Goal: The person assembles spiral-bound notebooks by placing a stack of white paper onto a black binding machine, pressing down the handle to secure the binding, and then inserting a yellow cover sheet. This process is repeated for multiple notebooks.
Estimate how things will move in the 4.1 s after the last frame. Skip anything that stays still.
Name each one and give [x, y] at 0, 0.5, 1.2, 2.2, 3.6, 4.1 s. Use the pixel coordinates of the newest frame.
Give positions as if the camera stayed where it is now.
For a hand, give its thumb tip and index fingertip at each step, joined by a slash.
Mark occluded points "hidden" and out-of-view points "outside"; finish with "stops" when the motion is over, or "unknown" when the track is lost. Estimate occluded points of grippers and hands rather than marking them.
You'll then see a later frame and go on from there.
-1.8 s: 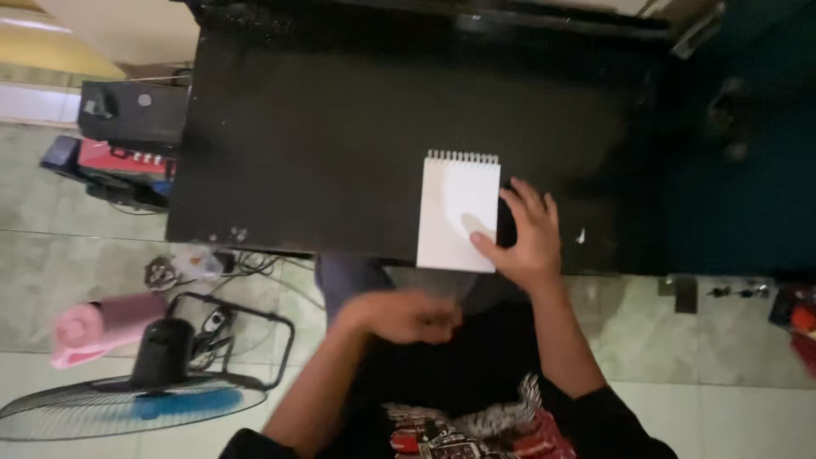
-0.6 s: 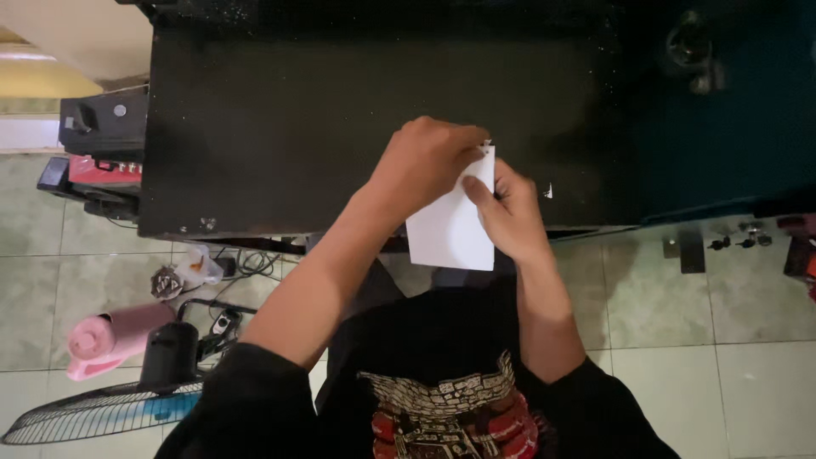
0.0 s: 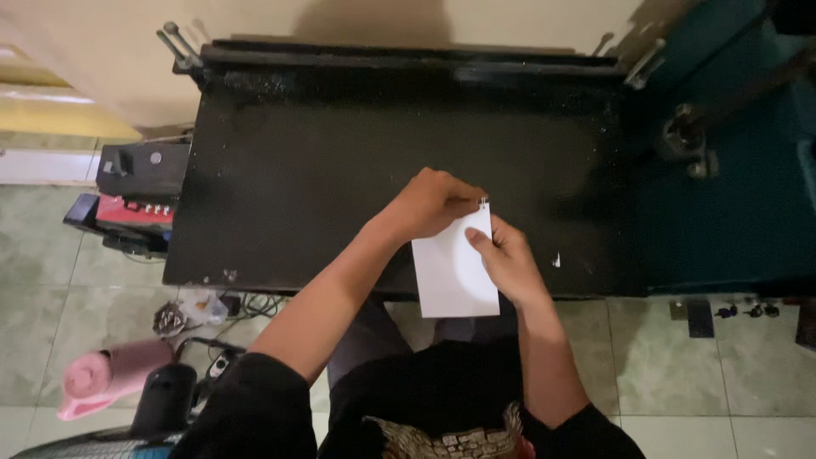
spiral-bound notebook with white pages and yellow cover: [455, 260] [448, 258] [443, 231] [441, 119] stops
left hand: [476, 208]/[487, 201] [476, 209]/[479, 207] [446, 184]/[453, 180] [431, 172]/[429, 142] stops
right hand: [468, 237]/[462, 243] [462, 236]/[461, 243] [463, 244]/[474, 224] [455, 173]/[459, 144] stops

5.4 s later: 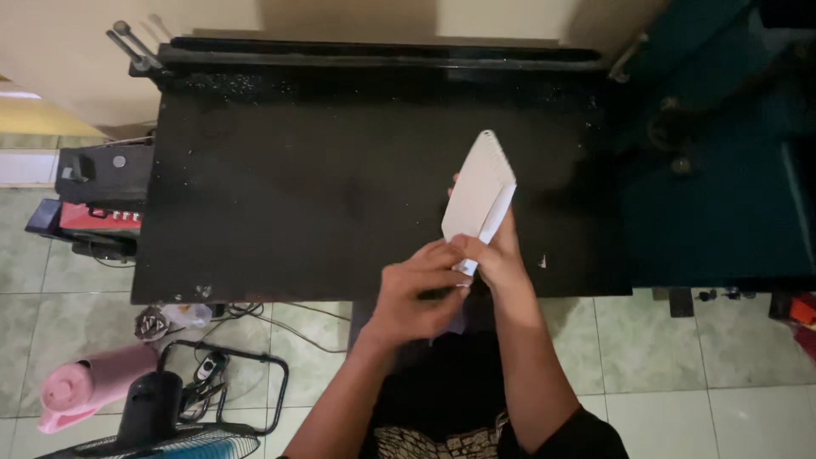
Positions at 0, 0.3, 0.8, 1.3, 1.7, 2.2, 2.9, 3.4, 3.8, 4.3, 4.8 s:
spiral-bound notebook with white pages and yellow cover: [478, 200] [491, 220] [503, 237] [469, 252] [441, 258] [414, 264] [329, 217] [335, 224] stops
metal adjustment bolt: [133, 40] [133, 40] [133, 40] [133, 40] [133, 40] [133, 40] [133, 40] [123, 36] [115, 32] [111, 31] [123, 38]
left hand: [472, 297]/[470, 292] [469, 228]/[480, 192] [502, 211]/[516, 211] [448, 220]/[462, 187] [410, 236]/[416, 230] [380, 253]/[385, 232] [234, 218]/[219, 185] [137, 26]/[143, 6] [142, 44]/[143, 31] [114, 49]/[137, 29] [148, 32]/[124, 44]
right hand: [449, 244]/[481, 184] [470, 279]/[472, 199] [485, 285]/[493, 185] [456, 292]/[451, 203] [427, 306]/[413, 215] [415, 309]/[392, 224] [313, 270]/[334, 182] [361, 181]/[371, 143] [361, 179]/[370, 146] stops

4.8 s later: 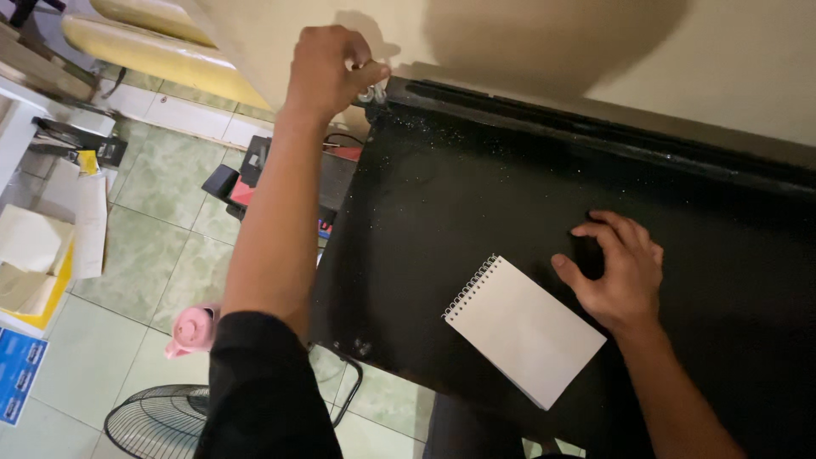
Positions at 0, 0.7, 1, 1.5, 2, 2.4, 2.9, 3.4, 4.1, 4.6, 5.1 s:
left hand: [394, 72]/[368, 80] [396, 72]/[370, 67] [392, 82]/[397, 44] [669, 103]/[645, 87] outside outside outside outside outside outside outside
right hand: [559, 268]/[575, 242] [557, 267]/[575, 243] [559, 269]/[577, 242] [570, 264]/[590, 242] outside outside outside outside outside outside outside

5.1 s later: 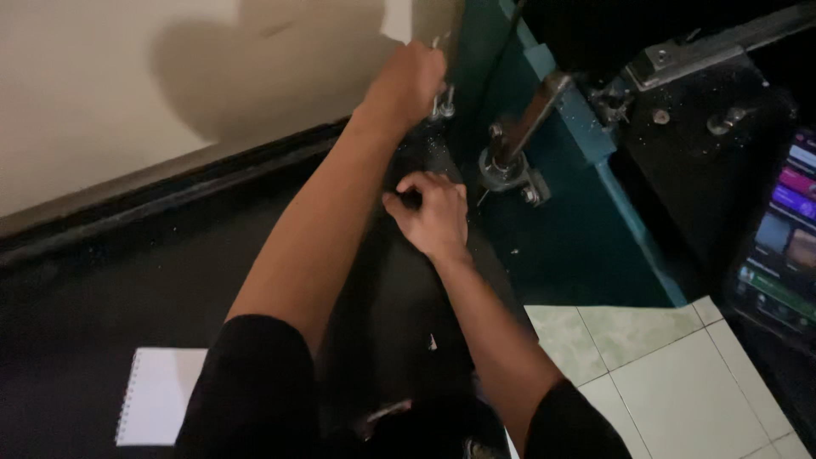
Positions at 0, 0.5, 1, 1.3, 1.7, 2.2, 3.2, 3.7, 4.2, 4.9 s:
spiral-bound notebook with white pages and yellow cover: [170, 397] [170, 397] [211, 401] [192, 433] outside outside outside outside outside outside
metal adjustment bolt: [439, 92] [420, 120] stops
left hand: [447, 86]/[431, 89] [172, 355]/[175, 335] [177, 397]/[156, 379] [155, 443]/[146, 421] outside outside outside outside outside outside
right hand: [390, 205]/[400, 201] [406, 203]/[407, 194] [241, 418]/[247, 356] [255, 436]/[250, 354] outside/[258, 387] outside/[239, 433] outside/[307, 444] outside outside outside/[290, 433]

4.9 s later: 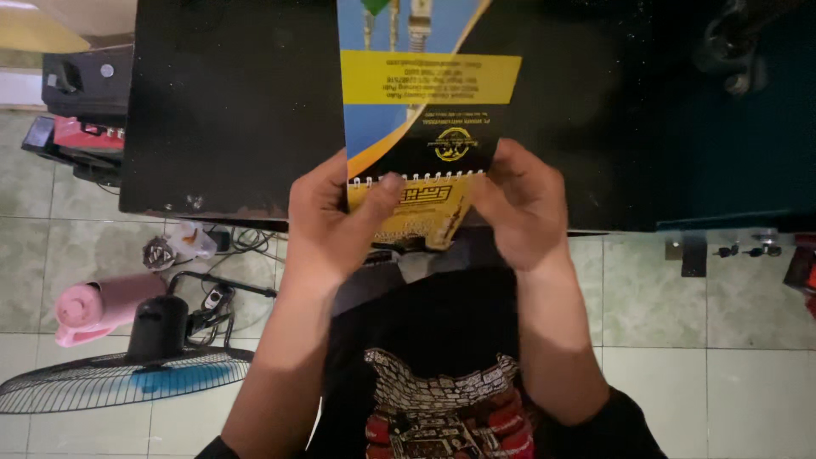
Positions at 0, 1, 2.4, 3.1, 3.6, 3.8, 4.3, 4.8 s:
spiral-bound notebook with white pages and yellow cover: [421, 191] [422, 315] [412, 258] [406, 244] [396, 281] [398, 314] [404, 338] [412, 353]
left hand: [387, 187]/[395, 169] [402, 294]/[413, 280] [399, 267]/[357, 181] [398, 233]/[385, 232] [403, 276]/[385, 261] [392, 281]/[390, 287] [384, 304]/[390, 326] [402, 339]/[402, 335]
right hand: [476, 194]/[479, 167] [463, 277]/[461, 265] [439, 260]/[457, 195] [437, 234]/[449, 222] [408, 273]/[413, 252] [411, 291]/[429, 300] [413, 324]/[419, 316] [425, 336]/[421, 324]

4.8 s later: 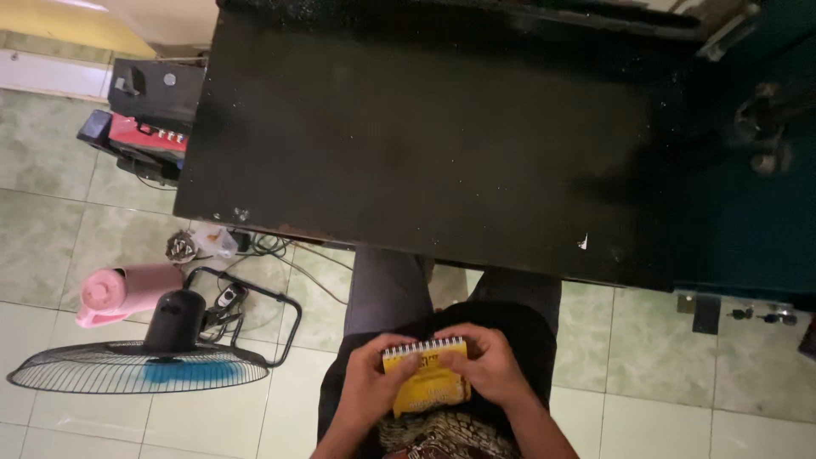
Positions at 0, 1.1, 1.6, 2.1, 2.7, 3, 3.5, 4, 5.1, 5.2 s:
spiral-bound notebook with white pages and yellow cover: [427, 375] [396, 328] [336, 242] [353, 187] [368, 202] [375, 184] [387, 198] [404, 197] [411, 225] [390, 204]
left hand: [420, 360]/[419, 356] [385, 326]/[358, 272] [327, 228]/[309, 219] [358, 184]/[321, 152] [362, 189]/[354, 129] [362, 187]/[351, 143] [369, 192]/[380, 158] [375, 184]/[385, 158] [381, 211]/[377, 185] [369, 203]/[365, 179]
right hand: [441, 360]/[437, 347] [401, 307]/[399, 280] [357, 239]/[379, 227] [370, 189]/[393, 158] [399, 206]/[374, 197] [401, 194]/[415, 138] [475, 134]/[556, 102] [456, 188]/[456, 170] [482, 180]/[439, 167] [425, 233]/[425, 183]

